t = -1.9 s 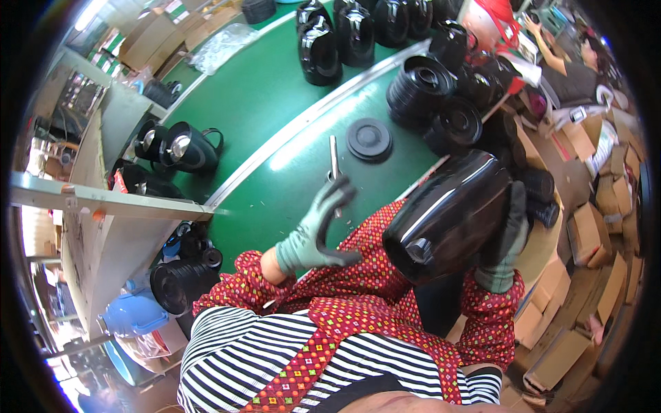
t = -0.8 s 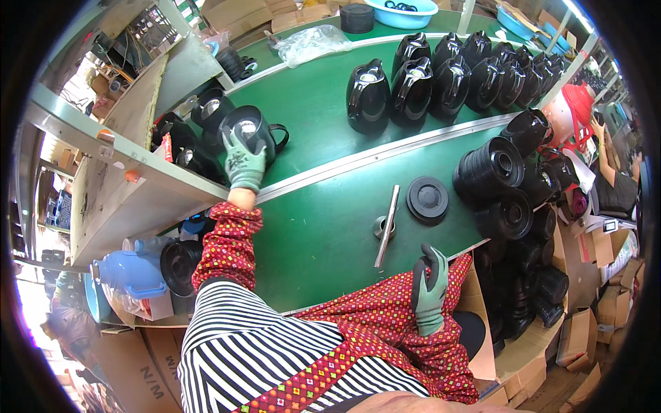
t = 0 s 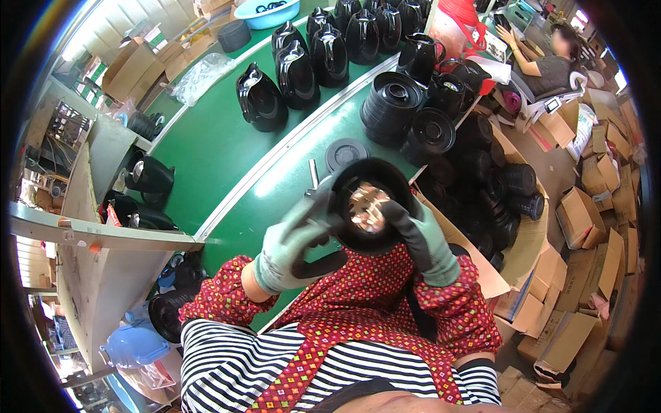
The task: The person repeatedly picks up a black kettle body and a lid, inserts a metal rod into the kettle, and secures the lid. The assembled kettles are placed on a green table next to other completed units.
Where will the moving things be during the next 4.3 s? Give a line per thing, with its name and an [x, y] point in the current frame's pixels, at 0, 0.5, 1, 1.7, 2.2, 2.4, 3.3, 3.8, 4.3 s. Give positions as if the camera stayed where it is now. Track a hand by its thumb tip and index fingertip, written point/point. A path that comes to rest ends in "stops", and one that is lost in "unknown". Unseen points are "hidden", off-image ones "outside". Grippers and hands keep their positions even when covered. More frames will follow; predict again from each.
black kettle: [370, 205] [339, 254] [295, 231] [354, 248] [384, 239] [395, 238] [401, 254] [404, 271] [392, 262]
round black lid: [346, 156] [346, 156] [348, 162] [417, 248] [450, 245] [459, 239] [462, 269] [448, 277] [443, 279]
left hand: [334, 246]/[331, 214] [335, 246]/[352, 225] [286, 224]/[303, 209] [340, 245]/[356, 234] [351, 235]/[354, 198] [353, 221]/[346, 187] [366, 240]/[374, 212] [375, 254]/[382, 218] [369, 257]/[382, 228]
right hand: [387, 205]/[377, 189] [361, 238]/[337, 210] [341, 182]/[339, 146] [405, 289]/[416, 214] [453, 273]/[447, 213] [470, 249]/[455, 199] [467, 246]/[437, 220] [455, 245]/[427, 227] [457, 254]/[426, 232]

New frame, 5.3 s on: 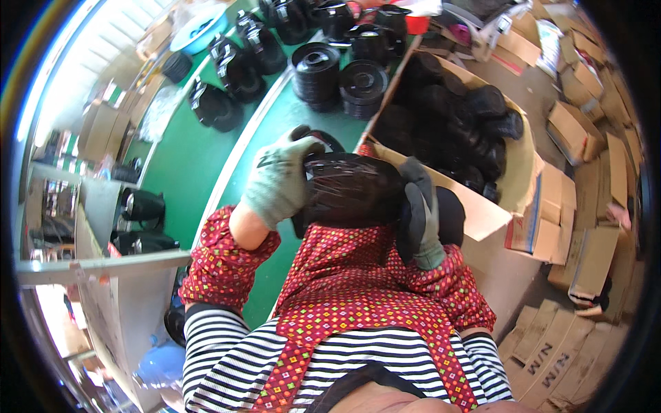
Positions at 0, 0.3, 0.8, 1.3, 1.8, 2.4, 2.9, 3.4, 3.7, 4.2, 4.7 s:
black kettle: [348, 191] [344, 202] [357, 196] [423, 212] [388, 235] [395, 212] [394, 192] [394, 192] [394, 192] [394, 192] [394, 227]
round black lid: [401, 193] [419, 189] [446, 183] [470, 177] [388, 204] [393, 200] [388, 187] [388, 187] [388, 187] [388, 187] [399, 196]
metal T-handle rod tool: [268, 160] [268, 160] [268, 160] [268, 160] [286, 172] [418, 105] [423, 134] [416, 132] [413, 152] [406, 175] [308, 152]
left hand: [322, 175]/[322, 154] [327, 207]/[337, 135] [345, 236]/[365, 197] [338, 259]/[343, 218] [286, 190]/[273, 172] [400, 163]/[411, 134] [455, 242]/[463, 218] [402, 150]/[402, 174] [394, 199]/[407, 159] [381, 189]/[395, 176] [297, 168]/[294, 165]
right hand: [399, 198]/[395, 159] [367, 241]/[363, 183] [373, 239]/[357, 203] [462, 187]/[459, 174] [393, 208]/[388, 192] [398, 164]/[390, 150] [405, 181]/[391, 167] [413, 220]/[414, 187] [405, 213]/[406, 181] [395, 204]/[422, 188] [398, 227]/[406, 191]

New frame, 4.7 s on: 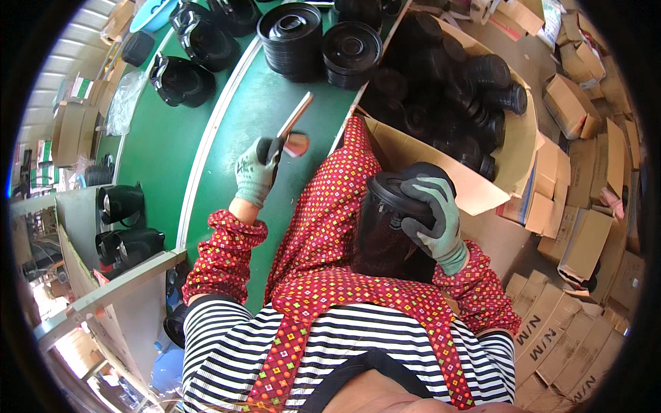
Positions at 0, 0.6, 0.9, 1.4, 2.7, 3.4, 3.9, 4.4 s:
black kettle: [395, 229] [271, 157] [162, 152] [157, 109] stops
metal T-handle rod tool: [290, 131] [283, 159] [279, 176] stops
stack of black lids: hidden hidden hidden [441, 78] [422, 79] [409, 70] [388, 65] [392, 65]
left hand: [278, 148]/[275, 144] [250, 224]/[248, 200] [153, 177]/[154, 169] [138, 161]/[132, 165] [432, 67]/[409, 37] [431, 73]/[422, 43] [414, 76]/[402, 41] [420, 75]/[421, 41]
right hand: [398, 225]/[408, 185] [346, 107]/[320, 115] [341, 174]/[329, 173] [466, 145]/[460, 141] [410, 92]/[401, 91] [393, 83]/[392, 76] [383, 95]/[384, 92] [381, 100]/[384, 95]

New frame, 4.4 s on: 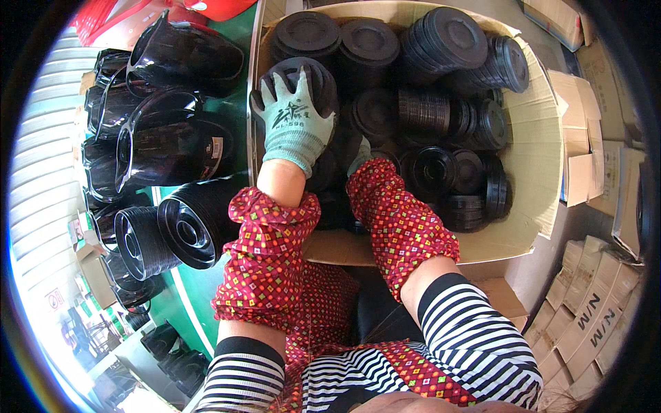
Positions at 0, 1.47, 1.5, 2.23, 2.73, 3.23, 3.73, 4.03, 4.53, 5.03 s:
black kettle: [153, 350] [153, 350] [153, 350] [153, 350] [153, 350] [153, 350] [153, 350] [153, 350] [153, 350] [148, 329]
stack of black lids: [304, 103] [308, 101] [307, 100] [317, 108] [378, 173] [213, 339] [174, 281] [192, 244] [182, 276] [182, 276]
left hand: [327, 114]/[298, 65] [307, 97]/[279, 66] [305, 96]/[270, 68] [304, 101]/[279, 103] [331, 247]/[295, 129] [204, 332]/[182, 310] [181, 299]/[139, 293] [201, 288]/[159, 275] [182, 302]/[151, 295] [158, 305]/[149, 315]
right hand: [325, 140]/[329, 129] [324, 103]/[318, 98] [327, 99]/[318, 94] [332, 86]/[310, 84] [428, 143]/[402, 121] [246, 346]/[250, 301] [211, 252]/[196, 243] [224, 204]/[229, 201] [192, 224]/[204, 212] [231, 268]/[236, 246]

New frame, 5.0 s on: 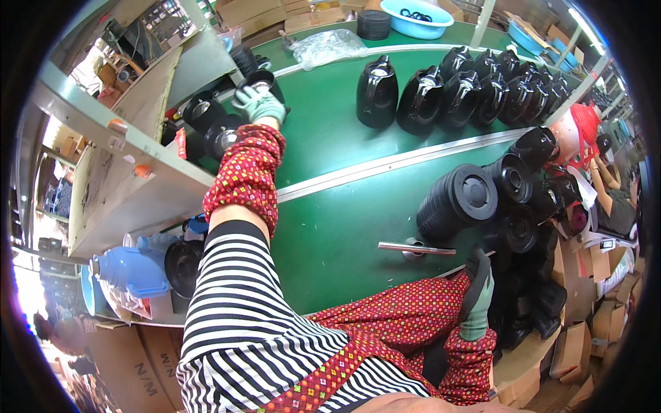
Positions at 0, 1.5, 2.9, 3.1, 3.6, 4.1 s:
black kettle: [260, 93] [405, 346] [430, 355] [458, 357] [468, 383] [460, 389]
round black lid: [474, 192] [474, 192] [473, 383] [490, 372] [484, 388] [478, 388]
left hand: [280, 103]/[256, 88] [393, 323]/[418, 313] [393, 343]/[415, 324] [413, 310]/[428, 290] [430, 334]/[445, 308] [410, 351]/[441, 322]
right hand: [483, 260]/[475, 249] [437, 365]/[434, 302] [425, 400]/[492, 348] [495, 370]/[492, 328] [506, 371]/[486, 329] [505, 372]/[477, 337]

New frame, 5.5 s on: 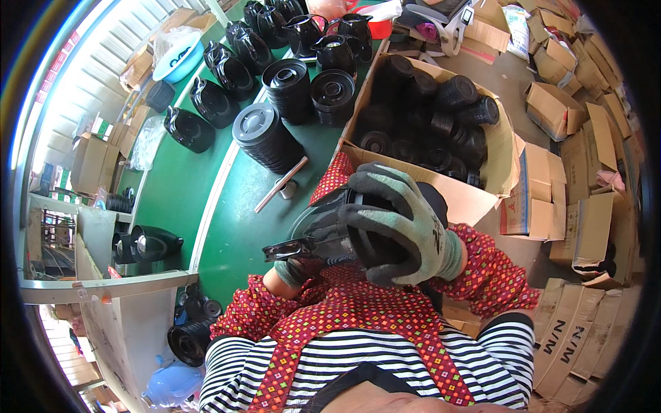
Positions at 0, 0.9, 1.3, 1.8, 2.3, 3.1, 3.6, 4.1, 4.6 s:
black kettle: [336, 232] [331, 216] [337, 217] [390, 222] [373, 241] [365, 187] stops
metal T-handle rod tool: [283, 186] [283, 186] [283, 186] [283, 186] [298, 180] [368, 183] [366, 206] [373, 201] [301, 178]
round black lid: [374, 227] hidden hidden hidden [372, 215] [357, 187] stops
left hand: [332, 220]/[350, 200] [300, 232]/[302, 162] [335, 260]/[346, 219] [327, 258]/[342, 230] [285, 204]/[285, 178] [428, 227]/[436, 193] [409, 276]/[427, 252] [291, 198]/[312, 222] [275, 197]/[281, 193]
right hand: [368, 285]/[347, 218] [367, 236]/[351, 189] [374, 235]/[370, 176] [409, 171]/[403, 177] [385, 226]/[385, 216] [362, 175]/[349, 187] [363, 205]/[349, 200] [392, 242]/[389, 202] [390, 208]/[377, 155]

